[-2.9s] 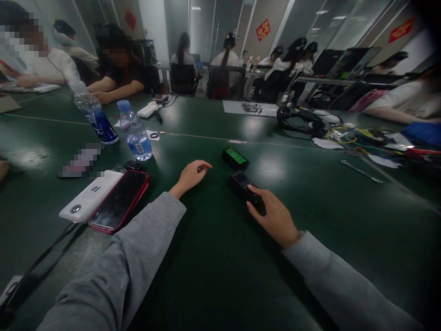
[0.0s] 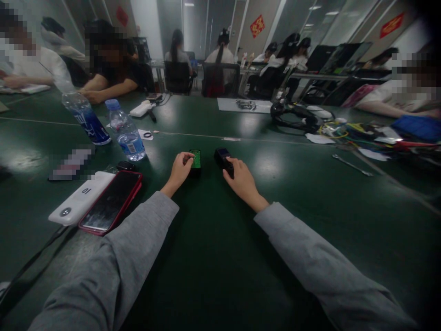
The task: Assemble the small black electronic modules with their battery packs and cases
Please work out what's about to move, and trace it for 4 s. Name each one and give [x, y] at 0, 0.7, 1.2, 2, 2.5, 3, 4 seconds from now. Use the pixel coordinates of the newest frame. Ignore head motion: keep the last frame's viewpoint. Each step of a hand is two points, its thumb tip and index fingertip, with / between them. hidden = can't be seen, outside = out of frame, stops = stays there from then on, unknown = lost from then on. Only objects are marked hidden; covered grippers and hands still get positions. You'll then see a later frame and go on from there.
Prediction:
black plastic case: [225, 162] [247, 158] [245, 158] [245, 158] [245, 158] [240, 158] [239, 156]
right hand: [226, 170]/[227, 159] [248, 160]/[254, 155] [231, 171]/[229, 167] [227, 171]/[222, 163] [228, 170]/[226, 160] [235, 165]/[241, 157] [237, 164]/[238, 157]

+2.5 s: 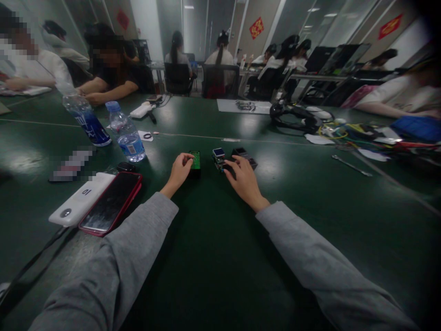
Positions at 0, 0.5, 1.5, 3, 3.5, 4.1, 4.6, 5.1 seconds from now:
black plastic case: [196, 169] [196, 170] [199, 166] [199, 165] [198, 163] [206, 163] stops
left hand: [191, 160]/[193, 158] [191, 160]/[193, 158] [190, 160]/[193, 158] [193, 159]/[198, 153] [187, 160]/[195, 153] [192, 165]/[203, 157] [210, 174]/[207, 154] [200, 160]/[199, 153]
right hand: [227, 170]/[226, 161] [235, 166]/[241, 158] [236, 165]/[237, 158] [235, 165]/[235, 159] [235, 165]/[235, 159] [235, 166]/[235, 159] [226, 172]/[220, 164] [203, 179]/[207, 164]

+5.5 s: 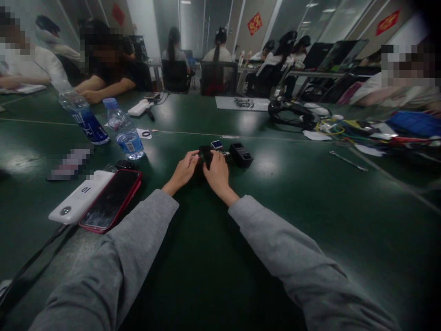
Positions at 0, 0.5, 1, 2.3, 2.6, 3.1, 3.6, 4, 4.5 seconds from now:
black plastic case: [205, 158] [192, 163] [189, 161] [202, 159] [196, 153] [189, 164] stops
left hand: [197, 156]/[200, 152] [179, 152]/[181, 149] [174, 154]/[176, 150] [174, 155]/[178, 151] [173, 154]/[176, 150] [173, 154]/[177, 151] [188, 155]/[188, 150] stops
right hand: [207, 163]/[211, 151] [192, 172]/[193, 159] [193, 173]/[186, 165] [203, 166]/[208, 153] [195, 166]/[202, 149] [187, 172]/[193, 158] [217, 159]/[215, 153] [212, 163]/[208, 154] [209, 169]/[206, 161]

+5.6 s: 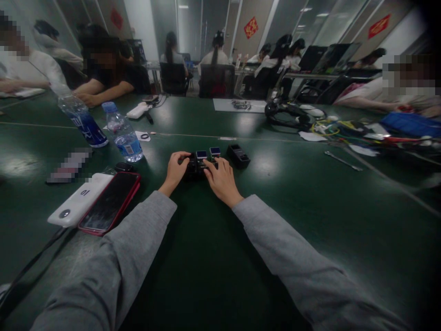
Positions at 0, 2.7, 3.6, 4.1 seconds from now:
right hand: [206, 170]/[205, 161] outside [241, 162]/[241, 155] [250, 159]/[252, 157]

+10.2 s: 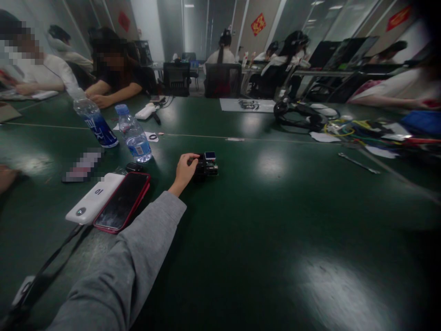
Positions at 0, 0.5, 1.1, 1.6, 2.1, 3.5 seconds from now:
black plastic case: hidden hidden [312, 191] [254, 169] stops
green circuit module with screen: hidden hidden [313, 184] [255, 162] stops
black plastic case: [198, 166] [198, 166] [199, 167] [199, 166] [200, 169] [208, 179]
green circuit module with screen: [211, 164] [211, 164] [211, 164] [211, 162] [219, 167] [223, 165]

